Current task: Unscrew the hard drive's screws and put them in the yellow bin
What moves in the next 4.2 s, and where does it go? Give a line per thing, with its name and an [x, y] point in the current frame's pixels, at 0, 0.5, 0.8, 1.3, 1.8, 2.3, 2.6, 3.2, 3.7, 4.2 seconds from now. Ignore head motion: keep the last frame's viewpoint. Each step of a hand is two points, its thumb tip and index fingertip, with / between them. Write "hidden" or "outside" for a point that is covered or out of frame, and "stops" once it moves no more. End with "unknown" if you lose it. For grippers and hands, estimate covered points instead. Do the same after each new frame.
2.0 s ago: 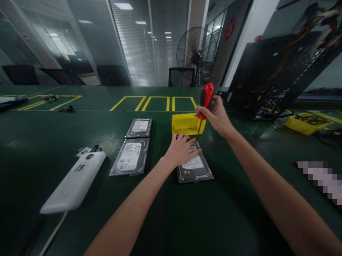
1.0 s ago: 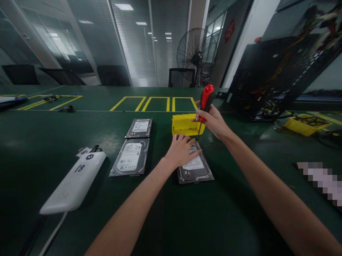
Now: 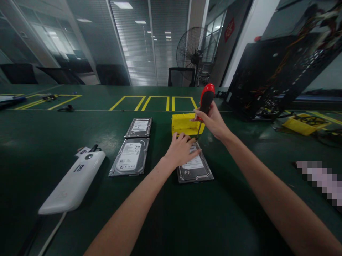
left hand: [202, 150]/[195, 140] [202, 149]/[196, 139] [202, 150]/[196, 140] [202, 150]/[196, 140] [202, 150]/[196, 140] [202, 149]/[196, 140] [202, 149]/[196, 140] [202, 149]/[196, 140] [202, 149]/[196, 140] [201, 145]/[196, 133]

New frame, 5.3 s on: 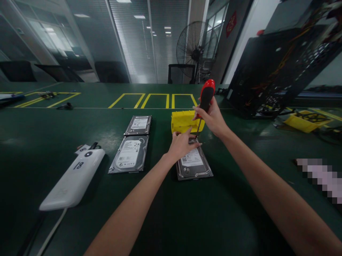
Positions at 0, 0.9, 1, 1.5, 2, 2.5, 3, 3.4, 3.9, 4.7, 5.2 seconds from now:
left hand: [201, 141]/[196, 126] [200, 141]/[197, 129] [201, 142]/[197, 129] [201, 141]/[197, 134] [202, 142]/[198, 136] [202, 142]/[197, 138] [202, 142]/[198, 134] [200, 141]/[197, 137] [201, 141]/[197, 137] [200, 141]/[197, 134] [200, 141]/[196, 131]

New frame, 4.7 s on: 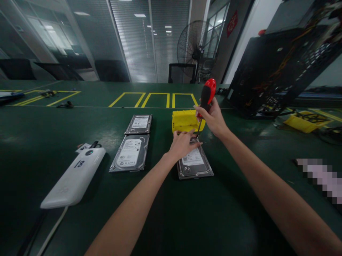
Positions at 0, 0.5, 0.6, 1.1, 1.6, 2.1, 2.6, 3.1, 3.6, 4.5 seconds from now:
right hand: [194, 108]/[202, 103] [195, 107]/[202, 102] [195, 107]/[203, 102] [195, 107]/[202, 102] [195, 106]/[202, 101] [193, 108]/[203, 103] [196, 105]/[196, 99] [193, 108]/[199, 105] [198, 102]/[198, 102] [200, 102]/[199, 103]

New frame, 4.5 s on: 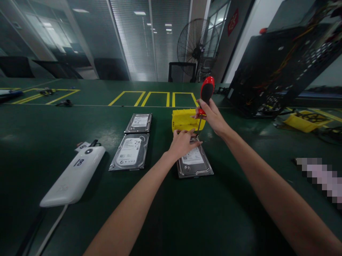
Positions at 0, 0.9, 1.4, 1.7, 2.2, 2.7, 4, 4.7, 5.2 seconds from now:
red and black screwdriver: [204, 102] [204, 102] [204, 102] [212, 103] [211, 100] [211, 100] [235, 91] [226, 94] [217, 97]
left hand: [202, 141]/[197, 130] [202, 140]/[197, 130] [202, 140]/[197, 129] [201, 140]/[197, 130] [201, 140]/[197, 130] [202, 140]/[198, 129] [198, 134]/[198, 128] [181, 166]/[186, 156] [180, 178]/[189, 175]
right hand: [200, 100]/[199, 102] [197, 102]/[198, 104] [193, 110]/[199, 107] [197, 107]/[203, 109] [209, 96]/[219, 78] [205, 99]/[218, 78] [230, 83]/[253, 61] [217, 90]/[234, 65] [205, 98]/[219, 66]

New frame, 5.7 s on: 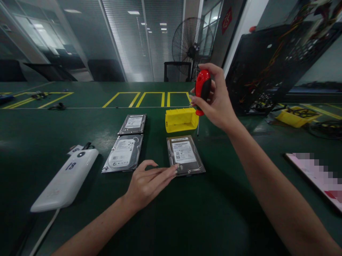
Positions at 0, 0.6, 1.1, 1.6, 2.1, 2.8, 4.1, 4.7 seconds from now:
red and black screwdriver: [201, 97] [201, 96] [201, 96] [201, 95] [200, 95] [178, 118] [168, 127] [167, 127]
left hand: [170, 176]/[179, 167] [168, 176]/[174, 159] [169, 174]/[174, 156] [167, 175]/[173, 158] [167, 176]/[174, 160] [174, 179]/[167, 147] stops
right hand: [191, 101]/[200, 68] [192, 102]/[198, 68] [192, 101]/[198, 67] [191, 100]/[198, 64] [189, 101]/[196, 63] [172, 120]/[174, 77] [161, 138]/[157, 96] [159, 140]/[156, 97]

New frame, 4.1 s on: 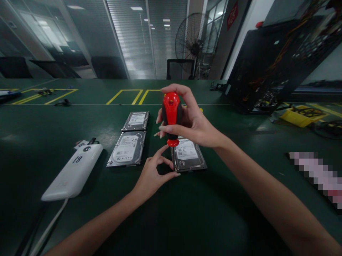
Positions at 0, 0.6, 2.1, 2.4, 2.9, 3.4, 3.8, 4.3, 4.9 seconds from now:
red and black screwdriver: [172, 122] [171, 122] [167, 132] [167, 132] [172, 128] stops
left hand: [177, 172]/[169, 144] [176, 172]/[169, 145] [178, 173]/[173, 154] [180, 175]/[176, 161] [178, 174]/[175, 150] [177, 173]/[174, 153] [180, 174]/[170, 174] [181, 174]/[172, 176] [181, 174]/[171, 177]
right hand: [165, 133]/[162, 92] [163, 135]/[161, 93] [155, 147]/[154, 105] [152, 148]/[156, 104] [155, 127]/[158, 95] [158, 125]/[161, 103] [163, 116]/[156, 96] [159, 122]/[159, 97] [159, 122]/[159, 103]

